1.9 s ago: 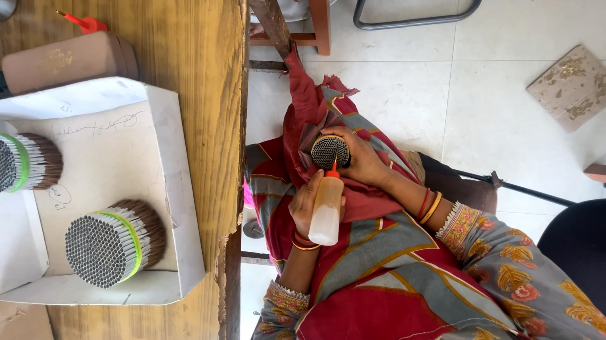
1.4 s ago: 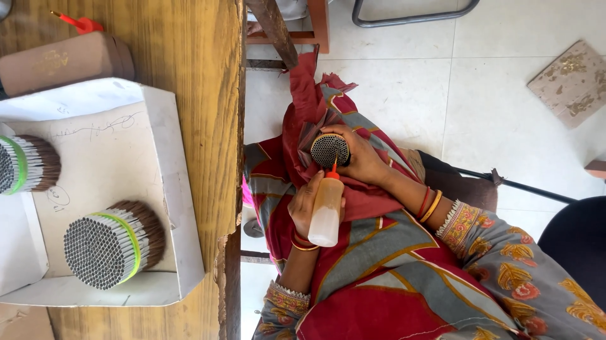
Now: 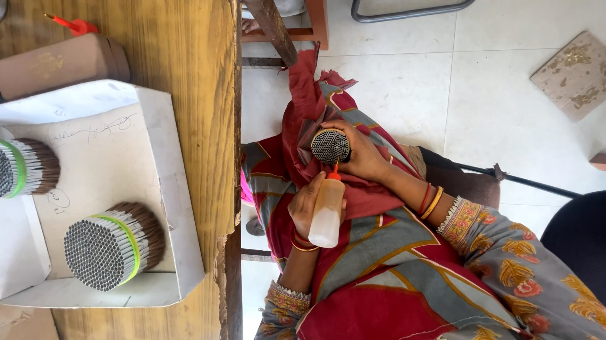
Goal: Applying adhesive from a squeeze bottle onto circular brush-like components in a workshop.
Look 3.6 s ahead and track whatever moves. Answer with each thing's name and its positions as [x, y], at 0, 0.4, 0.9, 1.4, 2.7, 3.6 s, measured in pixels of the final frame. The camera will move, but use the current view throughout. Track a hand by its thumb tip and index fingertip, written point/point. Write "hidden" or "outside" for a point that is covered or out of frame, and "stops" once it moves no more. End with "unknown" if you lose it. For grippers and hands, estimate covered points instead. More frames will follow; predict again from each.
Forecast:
left hand: [346, 195]/[320, 172] [347, 193]/[321, 171] [347, 195]/[323, 172] [348, 195]/[323, 173] [342, 182]/[315, 163] [339, 185]/[311, 163]

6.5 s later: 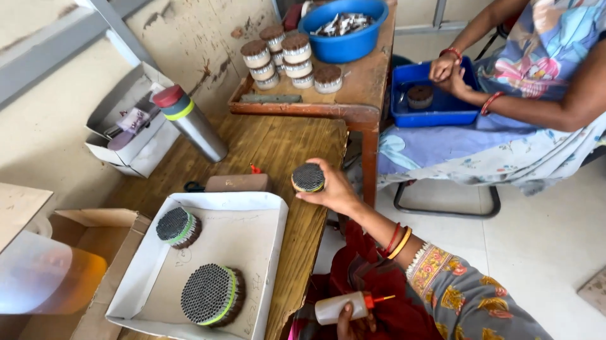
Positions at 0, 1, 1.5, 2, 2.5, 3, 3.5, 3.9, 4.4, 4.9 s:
small brush bundle with yellow rubber band: [309, 178] [374, 271] stops
translucent glue squeeze bottle with red nozzle: [345, 307] [363, 319] [373, 313] stops
left hand: [347, 324]/[361, 312] [380, 308]/[360, 286] [388, 301]/[369, 282] [388, 301]/[367, 280] [386, 297]/[370, 282] [385, 294]/[365, 279] [385, 297]/[363, 279] stops
right hand: [299, 199]/[308, 162] [370, 289]/[371, 255] stops

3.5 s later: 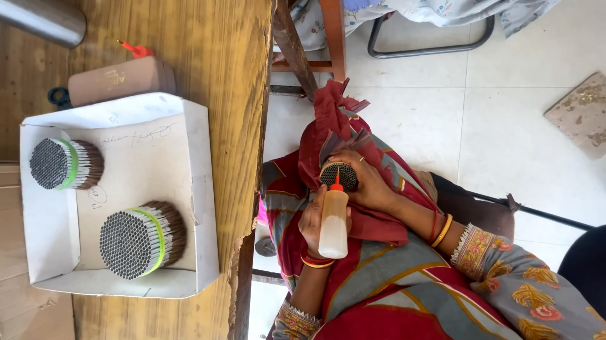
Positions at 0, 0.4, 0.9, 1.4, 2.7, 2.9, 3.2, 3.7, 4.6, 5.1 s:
right hand: [334, 193]/[333, 160] [335, 193]/[333, 160] [334, 193]/[332, 159] [334, 191]/[334, 157] [335, 189]/[336, 153] stops

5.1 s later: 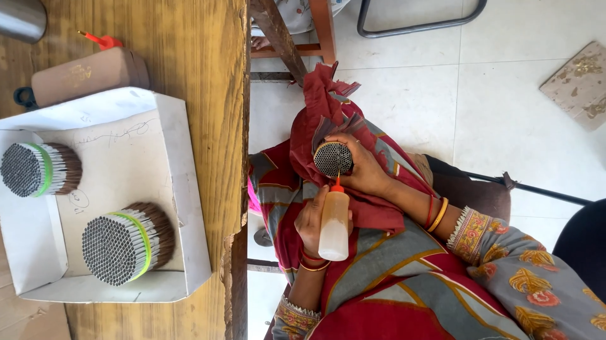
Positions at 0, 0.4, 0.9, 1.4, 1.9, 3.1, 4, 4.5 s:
translucent glue squeeze bottle with red nozzle: [334, 223] [334, 222] [336, 224] [337, 225] [339, 224] [328, 211] stops
left hand: [350, 206]/[324, 185] [350, 205]/[322, 183] [352, 207]/[326, 186] [354, 208]/[326, 185] [356, 208]/[328, 185] [344, 193]/[319, 178] stops

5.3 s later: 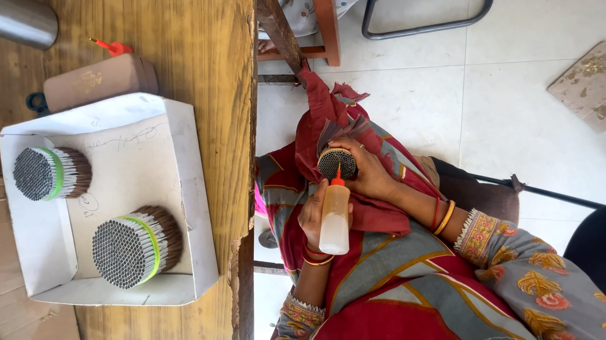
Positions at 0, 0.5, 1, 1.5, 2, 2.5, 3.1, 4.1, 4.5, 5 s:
left hand: [351, 199]/[326, 184] [342, 196]/[313, 178] [345, 197]/[316, 179] [346, 195]/[321, 179] [346, 195]/[320, 178] [347, 197]/[323, 182] stops

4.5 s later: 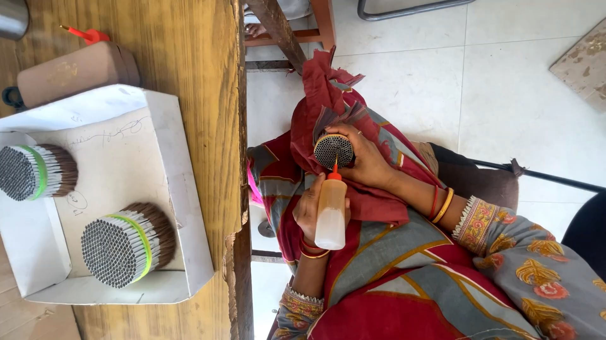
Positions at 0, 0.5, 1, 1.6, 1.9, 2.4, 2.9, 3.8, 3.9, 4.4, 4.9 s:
translucent glue squeeze bottle with red nozzle: [331, 212] [331, 211] [332, 212] [332, 211] [331, 212] [334, 212] [335, 212] [335, 214] [334, 216] [320, 207] [327, 203]
left hand: [347, 193]/[322, 177] [347, 193]/[323, 176] [348, 193]/[325, 178] [348, 194]/[322, 176] [347, 195]/[320, 175] [350, 194]/[325, 178] [351, 195]/[323, 174] [353, 197]/[323, 176] [351, 200]/[325, 178] [336, 188]/[307, 169] [341, 183]/[316, 169]
right hand: [332, 171]/[329, 130] [331, 170]/[330, 128] [331, 169]/[331, 127] [331, 168]/[332, 125] [331, 167]/[332, 125] [331, 167]/[332, 124] [331, 165]/[334, 122] [330, 163]/[335, 120] [330, 166]/[338, 114] [332, 173]/[329, 138] [332, 173]/[330, 138]

